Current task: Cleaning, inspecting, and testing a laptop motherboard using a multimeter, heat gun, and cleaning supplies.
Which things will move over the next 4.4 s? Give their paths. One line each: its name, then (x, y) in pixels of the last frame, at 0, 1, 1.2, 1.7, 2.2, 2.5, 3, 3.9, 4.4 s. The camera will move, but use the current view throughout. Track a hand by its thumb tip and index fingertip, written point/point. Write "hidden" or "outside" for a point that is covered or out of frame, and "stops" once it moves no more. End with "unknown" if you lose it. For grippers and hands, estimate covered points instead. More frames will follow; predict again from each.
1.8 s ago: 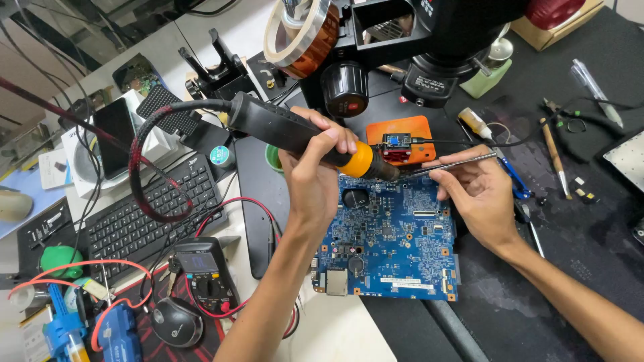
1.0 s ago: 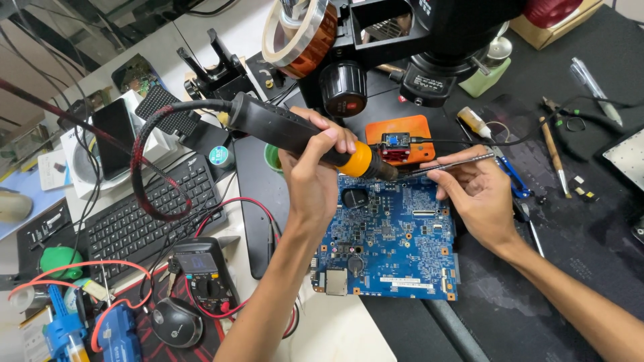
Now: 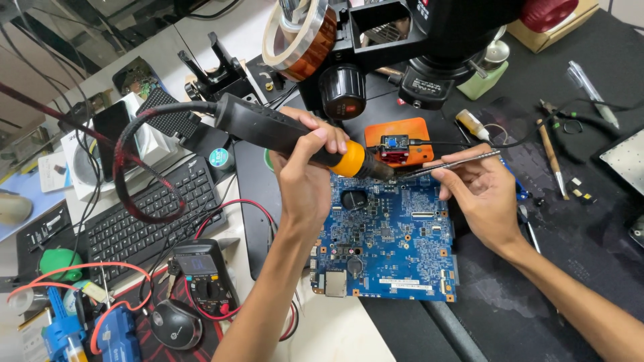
black and yellow heat gun: (290, 136) (287, 136) (287, 135) (299, 138) (308, 144) (259, 158) (86, 65) (143, 2) (158, 19)
metal tweezers: (453, 164) (476, 149) (485, 146) (467, 182) (460, 194) stops
left hand: (321, 133)/(311, 126) (320, 133)/(310, 127) (320, 133)/(310, 126) (331, 137)/(320, 130) (341, 142)/(327, 137) (295, 160)/(277, 141) (105, 81)/(69, 58) outside (177, 4)/(136, 5)
right hand: (441, 174)/(447, 160) (464, 154)/(471, 144) (467, 154)/(475, 143) (461, 197)/(454, 171) (453, 195)/(467, 180) (450, 199)/(455, 182) (353, 286)/(353, 256) (374, 265)/(367, 247) (370, 257)/(366, 236)

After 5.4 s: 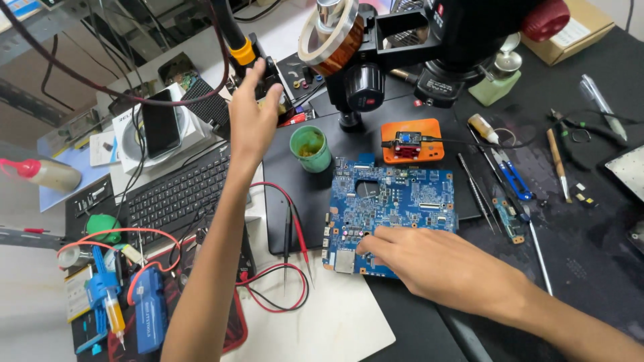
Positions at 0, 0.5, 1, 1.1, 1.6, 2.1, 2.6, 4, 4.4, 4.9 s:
left hand: (279, 85)/(260, 59) (444, 170)/(440, 156) (383, 143)/(391, 127) (382, 148)/(388, 134) (370, 154)/(379, 140) (373, 153)/(383, 138) (374, 151)/(381, 142) (448, 203)/(464, 189) (582, 320)/(594, 310) (573, 332)/(600, 318)
right hand: (391, 264)/(365, 247) (431, 317)/(438, 305) (506, 252)/(505, 238) (482, 207)/(482, 194) (413, 161)/(432, 132) (414, 160)/(422, 127) (420, 160)/(429, 127) (511, 234)/(505, 209) outside/(592, 341) outside

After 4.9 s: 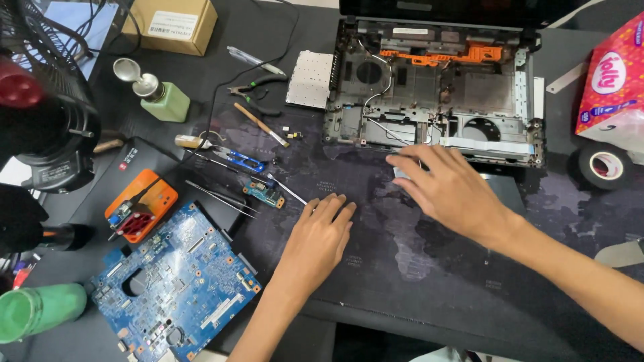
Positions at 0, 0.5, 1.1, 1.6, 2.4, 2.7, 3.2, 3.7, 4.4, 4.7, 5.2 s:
white tissue: hidden hidden outside outside outside outside outside outside (413, 213) (335, 158) (205, 97)
green pump bottle with metal lid: (164, 101) (164, 101) (164, 101) (164, 101) (164, 101) (164, 101) (164, 101) (164, 101) (164, 101) (164, 101) (173, 80)
left hand: (349, 228)/(351, 204) (394, 210)/(387, 203) (557, 142)/(554, 136) (621, 114)/(640, 88) (634, 102)/(632, 69) (635, 101)/(642, 64) (634, 101)/(638, 66) (617, 119)/(625, 80) (410, 238)/(398, 223) (271, 257)/(265, 216) (143, 254)/(142, 231)
right hand: (398, 187)/(394, 157) (424, 183)/(411, 155) outside outside outside outside outside outside (421, 212)/(410, 189) (294, 125)/(304, 153) (172, 114)/(193, 75)

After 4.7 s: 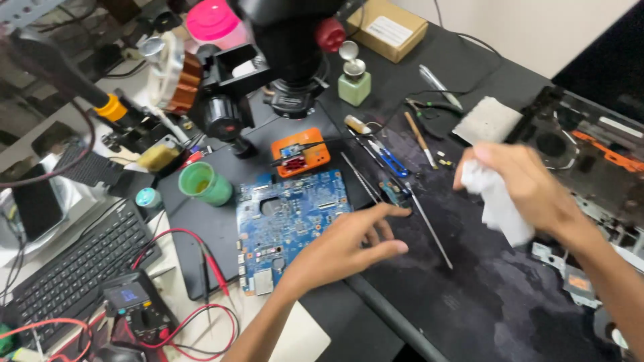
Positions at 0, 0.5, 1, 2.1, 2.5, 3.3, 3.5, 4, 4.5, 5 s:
white tissue: (497, 201) (387, 95) (424, 88) (382, 192) (370, 175) (354, 173) (354, 175) (344, 175) (334, 205) (372, 209)
green pump bottle with metal lid: (354, 84) (370, 71) (383, 58) (317, 174) (321, 178) (313, 180) (311, 179) (306, 184) (211, 231) (206, 236)
left hand: (405, 248)/(408, 214) (313, 188)/(313, 172) (315, 182)/(316, 166) (332, 194)/(306, 162) (331, 200)/(312, 160) (327, 199)/(307, 164) (325, 198)/(304, 164) (320, 201)/(299, 167) (225, 243)/(192, 217) (187, 283)/(125, 273)
right hand: (479, 155)/(465, 181) (355, 96)/(389, 74) (381, 72)/(396, 52) (356, 202)/(364, 159) (361, 173)/(352, 154) (360, 196)/(325, 162) (362, 199)/(326, 163) (348, 196)/(316, 164) (339, 201)/(320, 188) (369, 202)/(359, 194)

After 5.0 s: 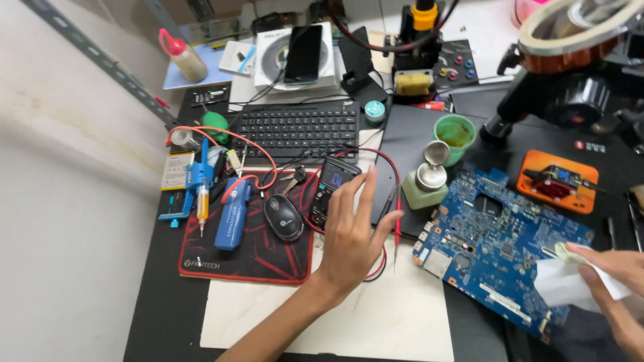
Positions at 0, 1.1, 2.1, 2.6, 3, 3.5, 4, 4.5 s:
white tissue: (572, 279) (354, 279) (370, 269) (369, 268) (371, 266) (371, 265) (419, 315) outside
left hand: (399, 214)/(372, 169) (309, 229)/(288, 205) (312, 231)/(291, 206) (312, 234)/(295, 208) (307, 234)/(292, 211) (311, 235)/(295, 211) (306, 234)/(281, 209) (516, 349)/(505, 263)
right hand: (577, 270)/(567, 253) (356, 276)/(335, 256) (374, 267)/(352, 244) (375, 266)/(351, 245) (377, 265)/(354, 243) (377, 263)/(356, 242) (417, 313)/(395, 288) outside

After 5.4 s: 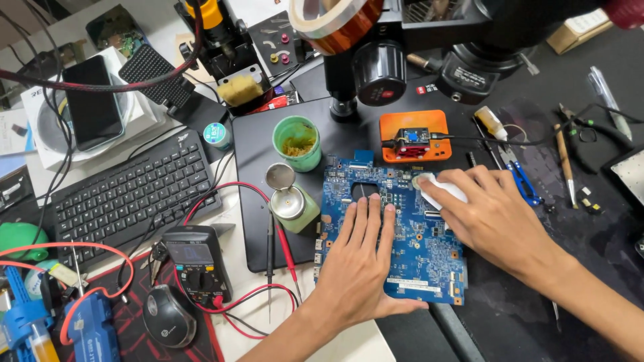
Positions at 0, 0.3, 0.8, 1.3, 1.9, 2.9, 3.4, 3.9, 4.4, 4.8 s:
white tissue: (443, 192) (427, 186) (451, 209) (428, 190) (445, 202) (463, 202) (446, 206) (453, 215) (465, 226) (517, 267)
left hand: (428, 309)/(382, 208) (425, 310)/(384, 210) (424, 316)/(389, 215) (426, 315)/(389, 216) (428, 314)/(391, 216) (429, 316)/(391, 218) (427, 316)/(390, 218) (428, 316)/(391, 218) (428, 316)/(391, 219) (427, 316)/(399, 220)
right hand: (444, 216)/(423, 180) (430, 214)/(410, 175) (453, 229)/(438, 200) (418, 194)/(410, 172) (421, 212)/(413, 189) (428, 208)/(417, 181) (430, 205)/(418, 183) (435, 219)/(426, 195) (439, 225)/(427, 204) (570, 182)/(568, 179)

